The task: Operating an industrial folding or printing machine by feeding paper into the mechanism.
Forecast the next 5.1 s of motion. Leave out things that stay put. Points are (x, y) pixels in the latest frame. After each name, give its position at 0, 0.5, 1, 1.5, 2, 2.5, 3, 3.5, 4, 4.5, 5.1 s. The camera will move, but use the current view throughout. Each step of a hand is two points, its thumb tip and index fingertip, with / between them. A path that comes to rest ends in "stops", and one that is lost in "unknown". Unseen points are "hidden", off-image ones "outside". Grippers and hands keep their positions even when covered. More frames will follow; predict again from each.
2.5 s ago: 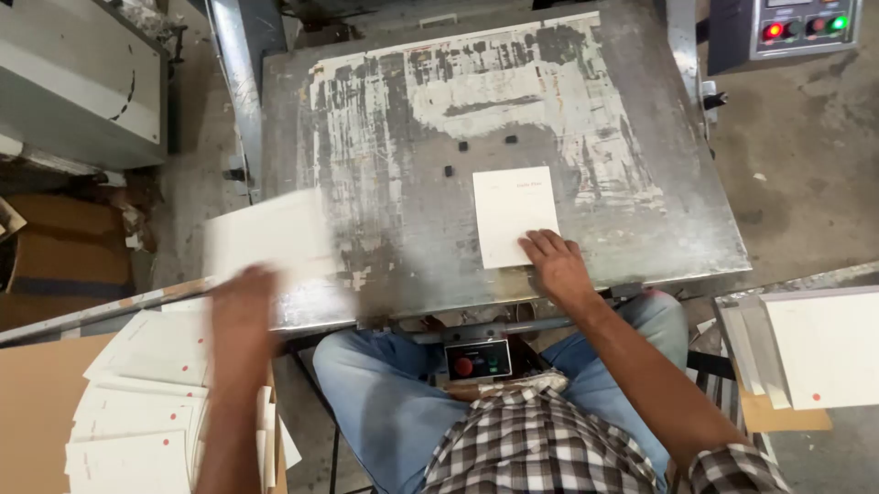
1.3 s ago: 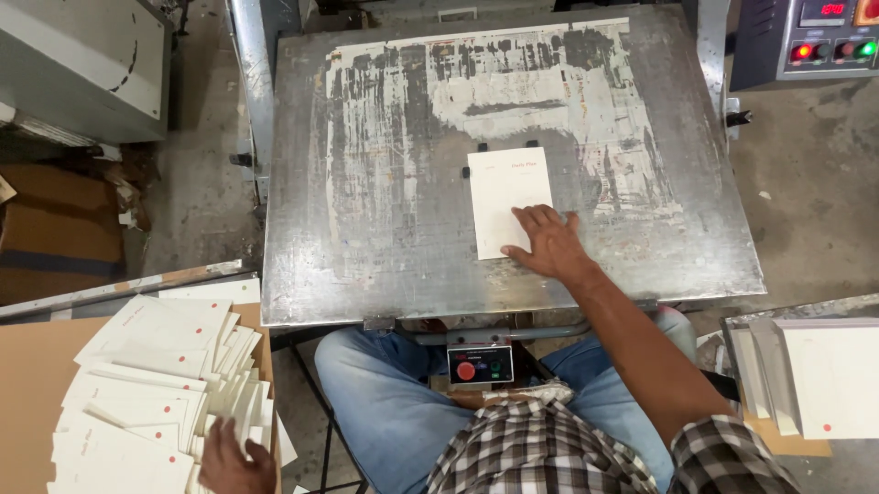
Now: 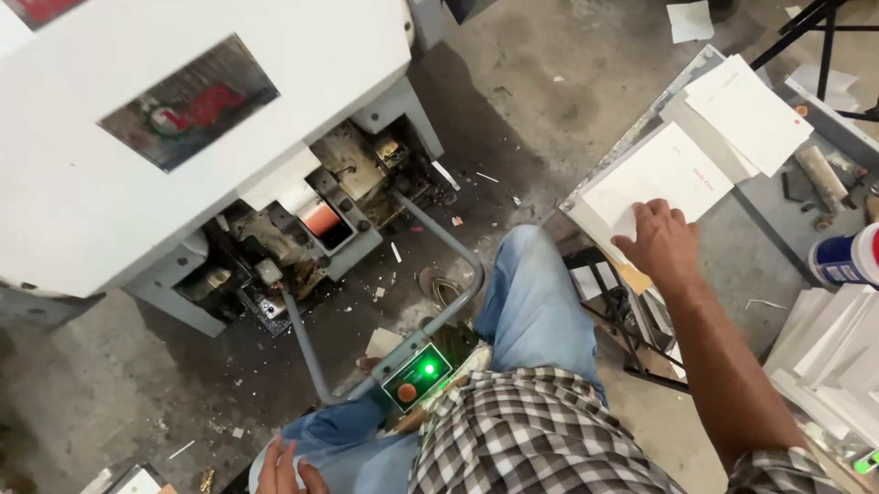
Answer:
white printed card: hidden hidden hidden (289, 245) (97, 365) outside outside outside stops
white printed card: (659, 182) (658, 189) (670, 197) (656, 128) (350, 230) (325, 234) (322, 238) (325, 242) (251, 179) hidden hidden
white printed card: hidden hidden hidden (638, 213) (638, 213) (638, 213) (638, 213) (638, 213) (638, 213) (652, 189) (656, 193)
left hand: (299, 457)/(290, 444) (294, 466)/(286, 451) (310, 339)/(310, 318) (355, 272)/(344, 247) (207, 382)/(210, 346) outside outside outside outside (279, 475)/(270, 462) (283, 480)/(274, 468)
right hand: (614, 244)/(639, 209) (631, 240)/(642, 203) (662, 229)/(656, 221) (687, 191)/(683, 203) (409, 262)/(381, 243) (385, 255)/(352, 246) (385, 260)/(351, 247) (339, 261)/(338, 228) (295, 205)/(296, 169) (566, 231)/(586, 191) (626, 242)/(635, 208)

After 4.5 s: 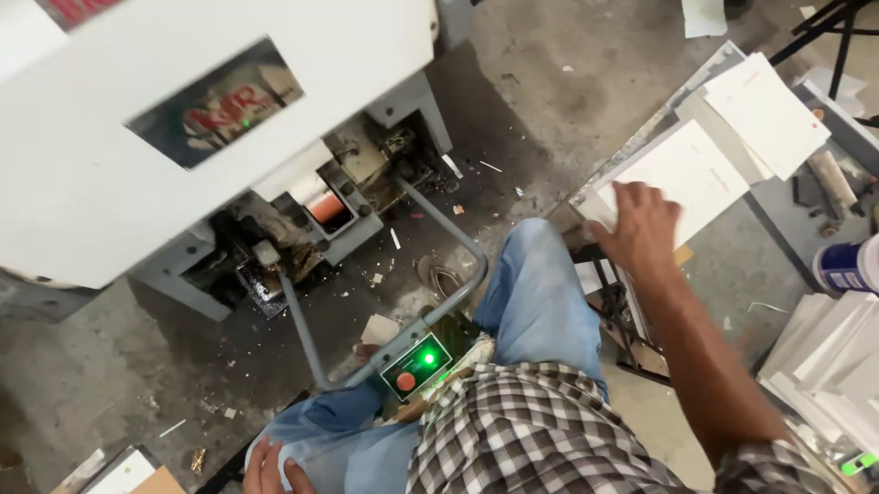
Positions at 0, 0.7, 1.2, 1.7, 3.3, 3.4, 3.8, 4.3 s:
white printed card: hidden hidden hidden (325, 227) hidden outside outside hidden
white printed card: (673, 185) (674, 190) (682, 187) (672, 140) (349, 226) (349, 226) (341, 226) hidden
left hand: (284, 460)/(275, 446) (288, 465)/(279, 453) (318, 314)/(318, 292) (369, 272)/(356, 247) unknown
right hand: (584, 224)/(607, 184) (643, 238)/(653, 203) (675, 220)/(669, 217) (693, 179)/(682, 174) (380, 269)/(362, 237) (369, 272)/(357, 232) (328, 240)/(333, 201) (473, 211)/(473, 191)

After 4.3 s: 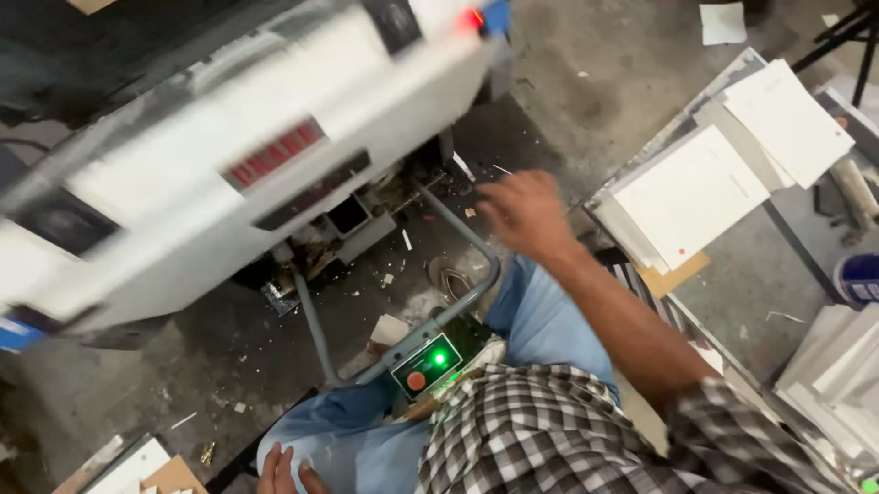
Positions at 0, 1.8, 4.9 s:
white printed card: (691, 196) (673, 126) hidden
white printed card: hidden (669, 212) (691, 193)
left hand: (297, 461)/(284, 453) (377, 259)/(353, 239) (300, 464)/(288, 456)
right hand: (485, 209)/(485, 189) (728, 178)/(718, 180) (628, 250)/(665, 201)

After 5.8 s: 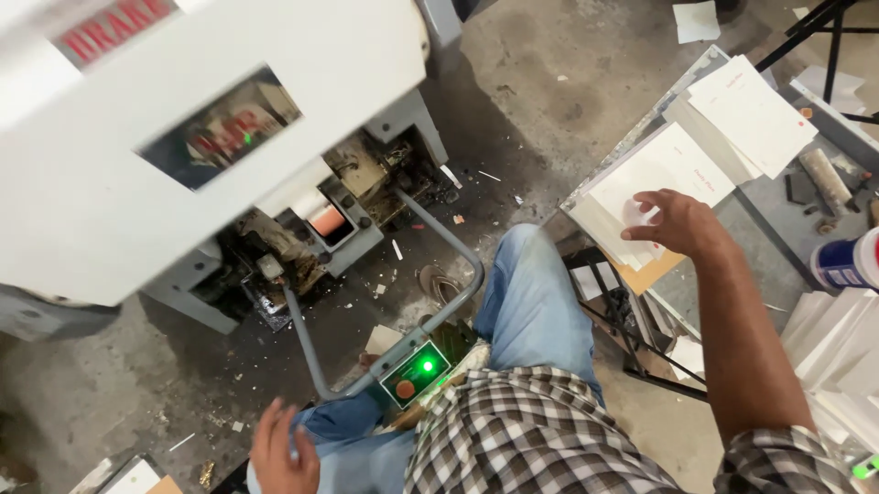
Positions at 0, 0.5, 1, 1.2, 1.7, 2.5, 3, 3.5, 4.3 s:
white printed card: hidden (284, 203) (307, 240) (282, 262) outside outside outside stops
white printed card: (662, 185) (674, 185) (664, 130) (497, 128) (353, 228) (348, 229) (333, 218) hidden hidden
white printed card: hidden hidden (652, 210) (652, 210) (652, 210) (652, 210) (652, 210) (652, 210) (660, 186)
left hand: (300, 428)/(292, 409) (351, 253)/(329, 228) (356, 267)/(356, 247) (322, 284)/(330, 258) outside outside outside (277, 484)/(263, 474) (291, 466)/(282, 452)
right hand: (625, 236)/(640, 199) (675, 211)/(671, 211) (657, 157)/(672, 149) (532, 168)/(536, 152) (393, 262)/(363, 249) (376, 274)/(356, 243) (318, 243)/(321, 202) (404, 225)/(401, 208) (618, 231)/(637, 192)

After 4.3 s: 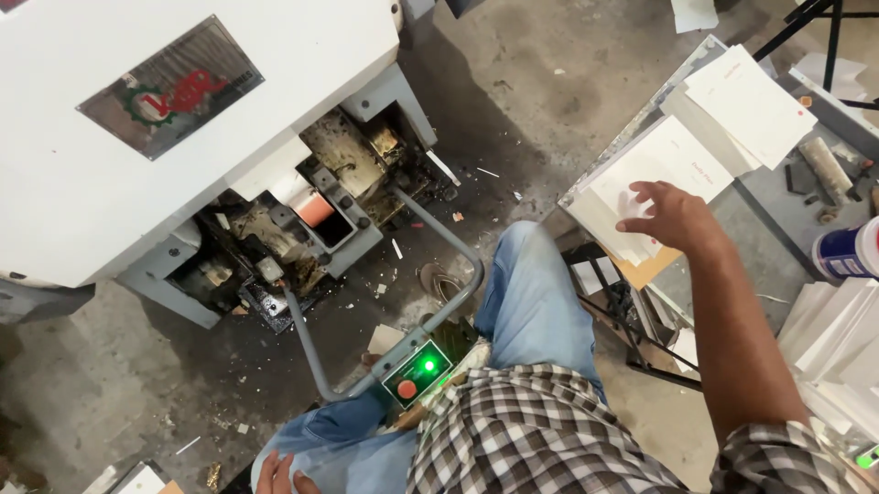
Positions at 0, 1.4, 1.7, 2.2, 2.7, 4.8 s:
white printed card: hidden (291, 246) (142, 329) outside outside hidden
white printed card: (659, 181) (623, 91) (369, 200) (340, 230) (334, 234) hidden
white printed card: hidden (638, 208) (638, 208) (638, 208) (638, 208) (662, 185)
left hand: (295, 471)/(286, 457) (340, 266)/(335, 242) (172, 398)/(170, 357) outside outside (266, 477)/(254, 464)
right hand: (619, 228)/(636, 189) (639, 132)/(637, 135) (418, 224)/(395, 212) (389, 254)/(357, 244) (383, 261)/(354, 251) (625, 233)/(635, 192)

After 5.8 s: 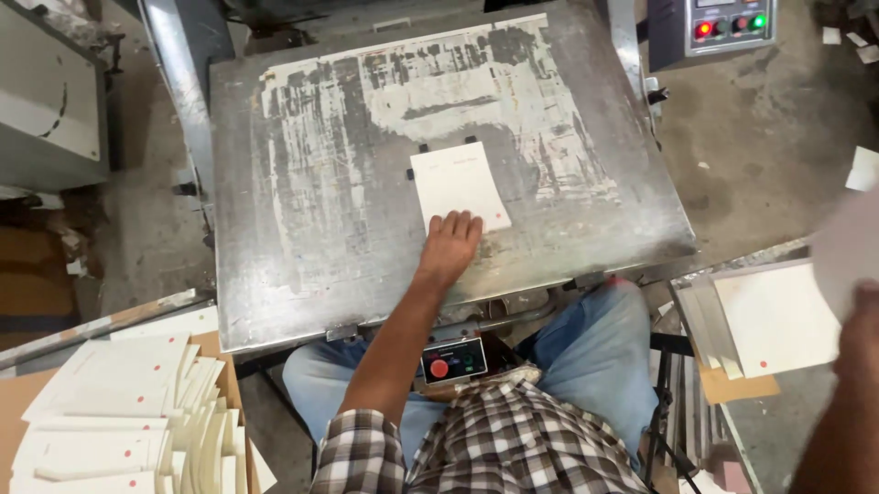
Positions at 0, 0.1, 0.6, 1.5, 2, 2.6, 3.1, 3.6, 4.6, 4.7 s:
white printed card: (460, 189) (460, 190) (86, 292) outside stops
white printed card: (849, 254) (803, 189) (479, 205) (457, 202) (457, 201) hidden hidden hidden (462, 196) (464, 196)
white printed card: (780, 318) (780, 318) (780, 318) (780, 318) (780, 318) (780, 318) (805, 308) (803, 312) (871, 283) (821, 214)
left hand: (465, 238)/(473, 217) (459, 230)/(470, 209) (123, 361)/(127, 342) outside/(189, 473) (311, 477)/(306, 453) unknown
right hand: (852, 275)/(839, 287) (797, 253)/(802, 252) (496, 256)/(485, 226) (462, 255)/(462, 218) (441, 218)/(457, 183) (586, 243)/(596, 226) (726, 334)/(767, 311) (742, 341)/(771, 309) (865, 325)/(851, 332) (831, 285)/(810, 279)

